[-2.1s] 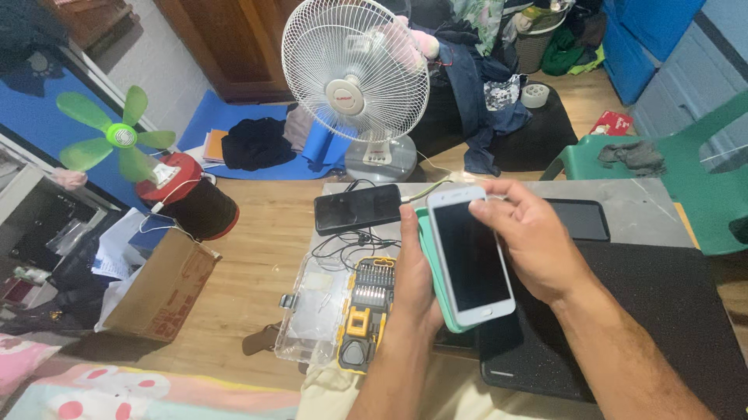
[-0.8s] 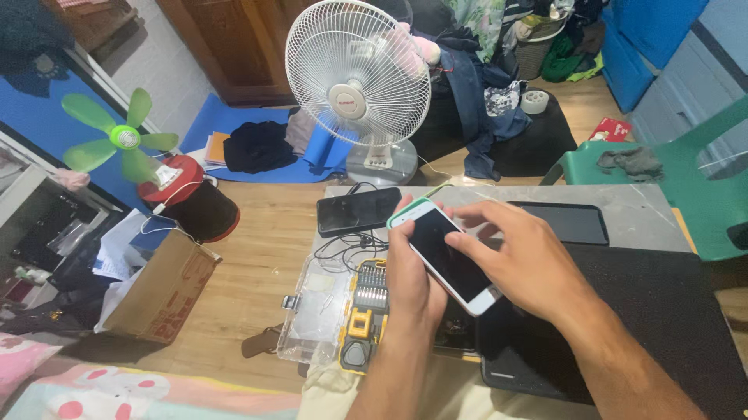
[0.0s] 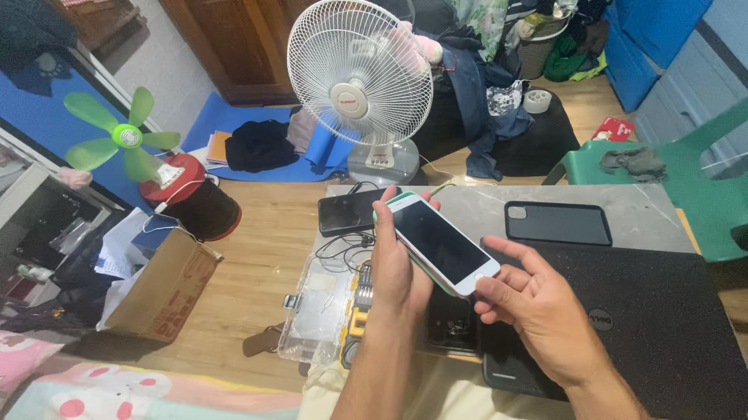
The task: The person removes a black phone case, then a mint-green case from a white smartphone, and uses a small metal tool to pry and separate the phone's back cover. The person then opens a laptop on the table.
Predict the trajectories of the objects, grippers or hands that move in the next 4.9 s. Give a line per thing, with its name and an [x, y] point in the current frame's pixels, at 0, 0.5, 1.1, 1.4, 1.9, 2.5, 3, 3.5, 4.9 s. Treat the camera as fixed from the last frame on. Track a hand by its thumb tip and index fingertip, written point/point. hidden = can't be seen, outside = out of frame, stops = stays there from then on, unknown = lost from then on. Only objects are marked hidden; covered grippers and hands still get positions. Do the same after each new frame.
white smartphone: [439, 243] [453, 249] [466, 253] [476, 257] [465, 264] [445, 264] [444, 268] [456, 252] [446, 266]
mint-green phone case: [421, 260] [428, 266] [444, 270] [445, 270] [435, 282] [418, 289] [419, 288] [483, 243] [422, 303]
left hand: [373, 205]/[396, 185] [399, 225]/[403, 178] [404, 223]/[404, 180] [406, 228]/[411, 178] [397, 229]/[419, 185] [385, 234]/[413, 198] [387, 231]/[417, 200] [417, 220]/[439, 208] [388, 215]/[424, 188]
right hand: [482, 281]/[483, 246] [511, 285]/[499, 260] [530, 288]/[514, 264] [543, 287]/[529, 261] [532, 301]/[519, 269] [494, 300]/[491, 268] [491, 302]/[471, 293] [488, 307]/[490, 291] [494, 311]/[481, 266]

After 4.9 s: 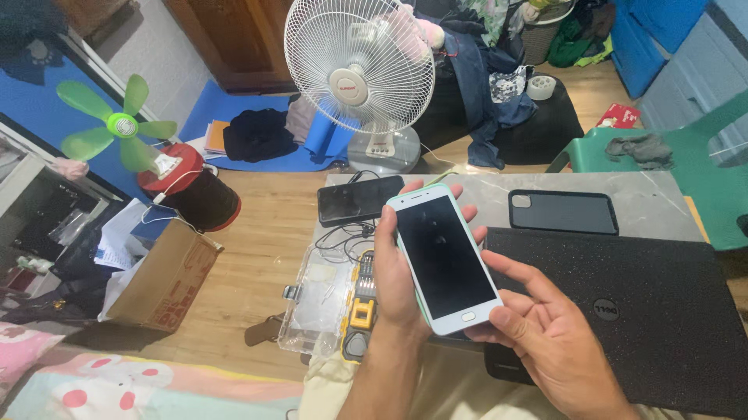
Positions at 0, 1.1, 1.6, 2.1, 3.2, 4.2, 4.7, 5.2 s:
white smartphone: [445, 259] [460, 240] [452, 239] [448, 232] [443, 241] [512, 187] [552, 159] [564, 155]
mint-green phone case: [421, 297] [436, 250] [433, 244] [432, 229] [424, 236] [428, 230] [458, 193] [513, 185]
left hand: [386, 208]/[423, 179] [412, 223]/[475, 215] [413, 218]/[435, 199] [427, 228]/[429, 194] [407, 227]/[407, 193] [412, 219]/[428, 197] [449, 192]/[449, 181] [498, 182]/[467, 143]
right hand: [495, 305]/[481, 259] [458, 311]/[483, 241] [463, 296]/[465, 240] [464, 294]/[465, 249] [473, 305]/[463, 254] [541, 236]/[527, 211] [577, 197]/[559, 176] [590, 196]/[566, 176]

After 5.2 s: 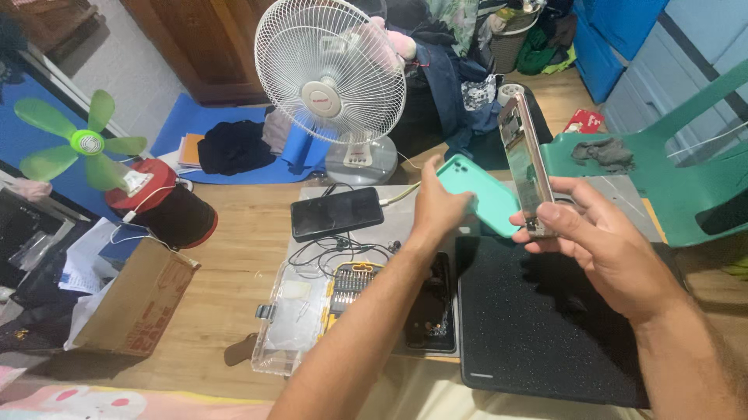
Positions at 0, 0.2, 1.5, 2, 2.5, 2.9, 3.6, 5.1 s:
white smartphone: [526, 166] [507, 171] [463, 176] [419, 182] [392, 206] [398, 201] [423, 206] [297, 211]
mint-green phone case: [482, 195] [474, 199] [495, 208] [484, 219] stops
left hand: [469, 191]/[437, 153] [462, 190]/[435, 176] [470, 231]/[470, 215] [352, 187]/[355, 153] [366, 235]/[355, 184] [374, 231]/[361, 178] [353, 232]/[347, 181] [301, 228]/[304, 190]
right hand: [550, 206]/[530, 186] [530, 211]/[514, 190] [487, 218]/[478, 192] [437, 227]/[439, 176] [421, 236]/[397, 174] [420, 228]/[403, 175] [454, 224]/[426, 175] [358, 202]/[349, 172]

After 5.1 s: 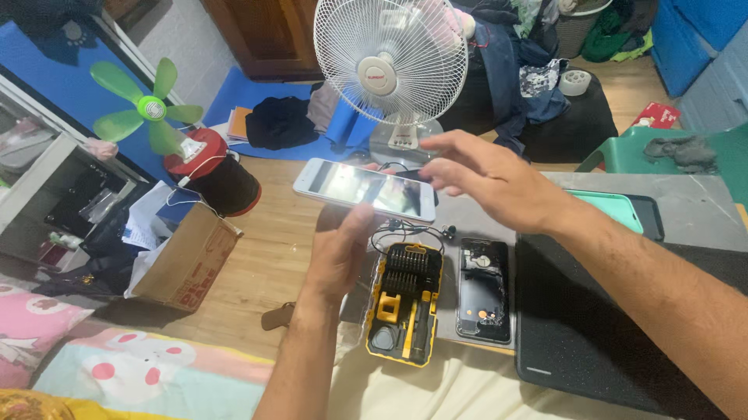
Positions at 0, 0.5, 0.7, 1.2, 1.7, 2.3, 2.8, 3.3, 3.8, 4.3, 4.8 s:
white smartphone: [365, 190] [350, 196] [350, 200] [353, 210] [352, 211] [350, 210] [361, 209] [360, 208] [369, 205] [366, 205] [362, 205]
black wired earphones: [409, 232] [407, 236] [408, 237] [424, 238] [433, 230] [430, 234] [397, 246] [398, 245] [399, 242] [436, 234] [399, 239]
left hand: [370, 208]/[371, 169] [346, 207]/[358, 173] [345, 214]/[358, 179] [350, 222]/[361, 189] [348, 223]/[358, 189] [347, 222]/[358, 188] [356, 221]/[368, 190] [357, 218]/[368, 187] [365, 216]/[376, 186] [362, 216]/[374, 186] [355, 215]/[370, 185]
right hand: [431, 185]/[421, 154] [446, 258]/[443, 250] [444, 254]/[445, 249] [442, 245]/[443, 236] [453, 227]/[457, 219] [461, 243]/[445, 230] [426, 253]/[415, 236] [425, 250]/[415, 228] [413, 246]/[405, 229] [455, 241]/[458, 237] [431, 230]/[440, 228]

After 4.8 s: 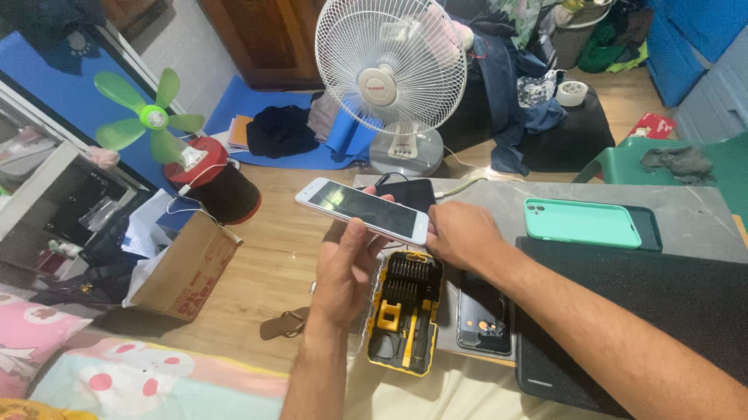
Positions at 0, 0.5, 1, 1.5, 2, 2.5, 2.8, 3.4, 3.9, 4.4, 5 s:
white smartphone: [362, 211] [389, 213] [425, 223] [433, 245] [435, 247] [434, 240] [404, 236] [392, 234] [419, 232] [421, 234] [416, 240]
black wired earphones: [397, 245] [455, 229] [497, 247] [514, 241] [498, 258] [492, 242] [477, 253] [459, 253] [481, 252] stops
left hand: [355, 221]/[369, 192] [365, 215]/[390, 183] [390, 217]/[426, 192] [388, 231]/[452, 209] [392, 228]/[462, 216] [395, 223]/[458, 216] [364, 220]/[424, 206] [352, 219]/[411, 207] [382, 214]/[441, 208] [384, 217]/[441, 211] [385, 222]/[438, 221]
right hand: [429, 237]/[438, 234] [465, 228]/[469, 230] [510, 252]/[500, 248] [525, 246]/[512, 243] [478, 202]/[464, 213] [471, 200]/[467, 203] [474, 193]/[476, 198] [452, 217]/[463, 223] [451, 197]/[456, 208] [459, 200]/[456, 210] [459, 205]/[456, 216]

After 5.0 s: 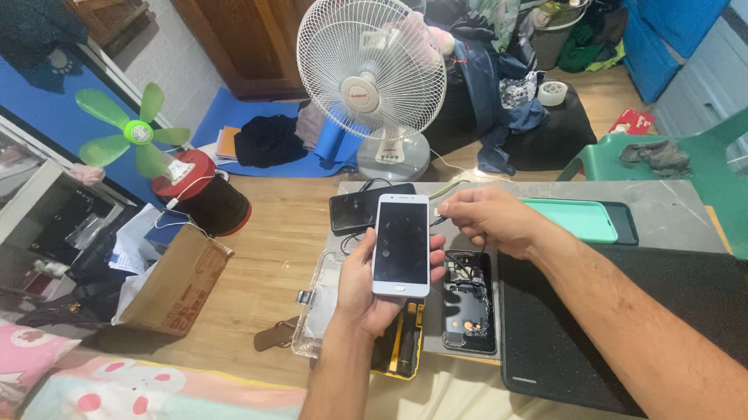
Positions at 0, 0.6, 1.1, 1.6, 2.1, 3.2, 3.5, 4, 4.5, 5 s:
white smartphone: [402, 244] [393, 243] [383, 241] [385, 234] [396, 230] [382, 227] [382, 227] [385, 226] [388, 221] [388, 227]
black wired earphones: [467, 257] [455, 255] [452, 253] [468, 250] [457, 271] [445, 268] [441, 264] [447, 255] [444, 254] [453, 257]
left hand: [371, 227]/[423, 224] [361, 226]/[415, 222] [349, 228]/[401, 221] [343, 230]/[393, 209] [351, 223]/[411, 211] [354, 224]/[382, 206] [357, 225]/[387, 209] [363, 223]/[385, 207] [374, 220]/[388, 201] [379, 227]/[389, 206]
right hand: [443, 207]/[441, 218] [442, 221]/[455, 226] [450, 216]/[451, 223] [478, 222]/[466, 215] [457, 272]/[462, 262] [447, 274]/[450, 258] [448, 274]/[452, 261] [455, 260]/[459, 244] [461, 258]/[463, 251] [460, 262]/[465, 254]

